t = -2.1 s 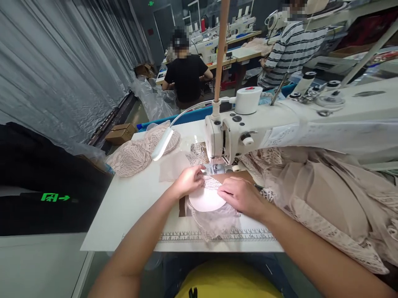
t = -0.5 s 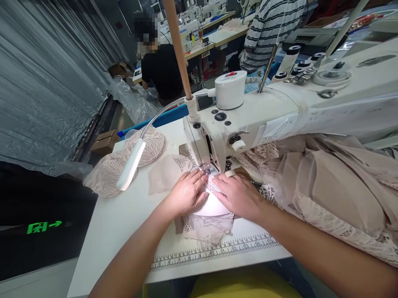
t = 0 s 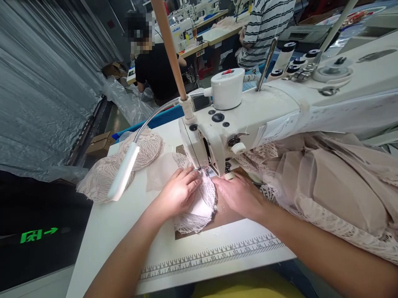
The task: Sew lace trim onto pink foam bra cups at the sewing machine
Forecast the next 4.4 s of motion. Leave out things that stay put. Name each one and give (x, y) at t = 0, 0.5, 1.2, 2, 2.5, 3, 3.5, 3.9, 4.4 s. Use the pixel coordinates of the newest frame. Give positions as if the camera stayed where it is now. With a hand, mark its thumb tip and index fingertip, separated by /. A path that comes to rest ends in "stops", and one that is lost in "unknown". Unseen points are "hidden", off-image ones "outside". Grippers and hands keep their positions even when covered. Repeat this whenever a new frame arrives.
pink foam bra cup with lace: (198, 203) (198, 202) (200, 203) (198, 201) (192, 196) stops
left hand: (197, 189)/(205, 182) (207, 190)/(206, 191) (203, 187)/(204, 191) (202, 190)/(205, 182) (181, 186)/(175, 185) (192, 197)/(191, 189) (189, 195)/(188, 187) (194, 186)/(193, 182) (197, 189)/(195, 189)
right hand: (221, 184)/(214, 185) (216, 188)/(222, 198) (215, 184)/(213, 189) (219, 186)/(211, 187) (218, 187)/(209, 185) (210, 214)/(206, 209) (210, 213)/(208, 209) (213, 198)/(212, 198) (214, 193)/(212, 192)

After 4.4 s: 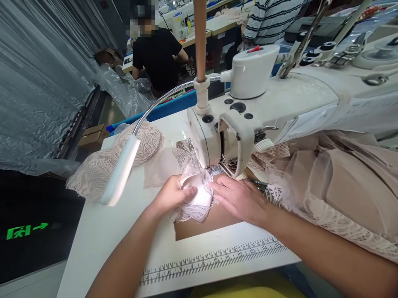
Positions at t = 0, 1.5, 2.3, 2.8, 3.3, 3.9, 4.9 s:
pink foam bra cup with lace: (195, 192) (197, 195) (195, 193) (193, 189) (192, 183) (190, 179) (187, 178)
left hand: (199, 188)/(197, 187) (205, 191)/(212, 180) (202, 188)/(211, 178) (202, 184)/(208, 173) (205, 192)/(208, 178) (200, 196)/(196, 204) (201, 192)/(206, 189)
right hand: (217, 192)/(215, 191) (223, 185)/(212, 179) (225, 185)/(214, 183) (223, 186)/(214, 185) (225, 185)/(213, 182) (224, 186)/(216, 189) (225, 190)/(214, 192)

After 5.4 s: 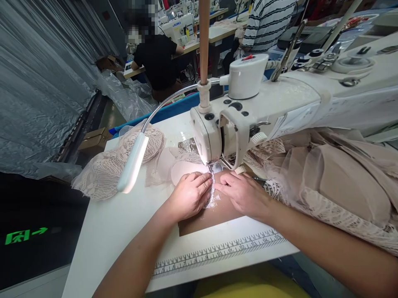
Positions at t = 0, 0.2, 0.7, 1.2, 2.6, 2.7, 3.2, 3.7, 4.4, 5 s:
pink foam bra cup with lace: (190, 175) (190, 175) (189, 175) (190, 174) (187, 171) (187, 169) (185, 165) (184, 165) (197, 189) (200, 194)
left hand: (211, 193)/(215, 181) (211, 190)/(215, 178) (209, 192)/(213, 182) (208, 195)/(215, 189) (209, 185)/(213, 177) (208, 185)/(213, 177) (205, 180)/(211, 174) (201, 181)/(209, 172) (205, 191)/(198, 189) (206, 197)/(214, 183)
right hand: (229, 188)/(216, 189) (226, 184)/(216, 184) (229, 187)/(215, 186) (230, 192)/(218, 194) (228, 187)/(219, 189) (228, 185)/(217, 186) (228, 181)/(213, 176) (227, 180)/(215, 179) (229, 179)/(218, 178) (230, 180)/(218, 177)

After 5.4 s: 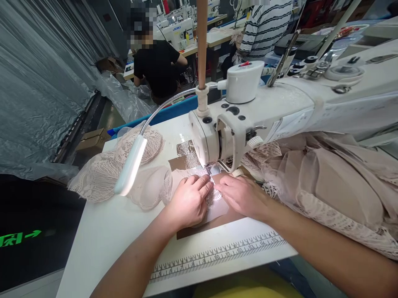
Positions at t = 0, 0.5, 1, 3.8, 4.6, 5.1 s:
pink foam bra cup with lace: (198, 195) (197, 191) (193, 183) (216, 226) (204, 235) (202, 234)
left hand: (204, 199)/(213, 183) (203, 195)/(211, 182) (203, 190)/(212, 180) (217, 208)/(210, 196) (211, 207)/(210, 204) (208, 202)/(208, 201)
right hand: (222, 189)/(218, 192) (228, 195)/(219, 195) (224, 190)/(216, 190) (220, 210)/(219, 199) (218, 194)/(215, 195) (218, 201)/(210, 194)

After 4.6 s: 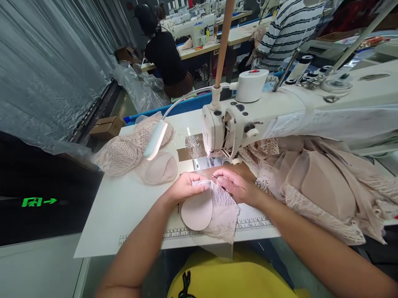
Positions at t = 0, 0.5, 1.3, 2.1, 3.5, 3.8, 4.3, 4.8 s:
metal thread snips: (219, 178) (221, 181) (219, 183) stops
left hand: (211, 187)/(211, 187) (209, 184)/(209, 184) (209, 186)/(210, 188) (212, 190)/(213, 195) (210, 192)/(207, 196) (211, 193)/(205, 198) stops
right hand: (219, 178)/(215, 180) (218, 184)/(212, 179) (214, 185)/(211, 184) (210, 188)/(206, 180) (214, 189)/(208, 188) (211, 190)/(205, 189) (213, 190)/(208, 189) (211, 187)/(208, 188)

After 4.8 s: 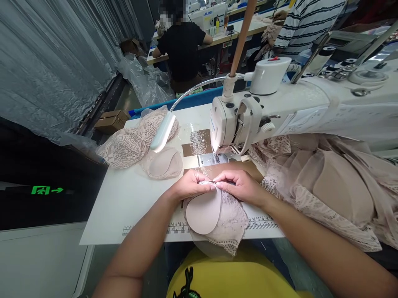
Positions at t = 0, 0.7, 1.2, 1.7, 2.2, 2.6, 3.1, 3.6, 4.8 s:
pink foam bra cup with lace: (208, 212) (213, 208) (220, 209) (214, 211) (217, 214) (217, 213) (236, 216) stops
pink foam bra cup with lace: (164, 162) (164, 162) (164, 162) (164, 162) (164, 162) (164, 162) (182, 188) (188, 203) (188, 205)
metal thread snips: (223, 182) (224, 178) (228, 177) (229, 176) (220, 184) (231, 177) (234, 188) (209, 173) (212, 177)
left hand: (218, 189)/(208, 193) (204, 190)/(208, 177) (205, 197)/(208, 193) (212, 183)/(211, 185) (216, 187)/(211, 191) (197, 177)/(193, 180) (192, 170)/(192, 171) (197, 178)/(198, 169) (206, 182)/(199, 190)
right hand: (217, 183)/(213, 184) (217, 184)/(217, 183) (221, 184)/(221, 186) (224, 178)/(218, 174) (215, 186)/(214, 188) (220, 182)/(218, 171) (232, 190)/(230, 194) (203, 179)/(202, 181) (208, 179)/(207, 181)

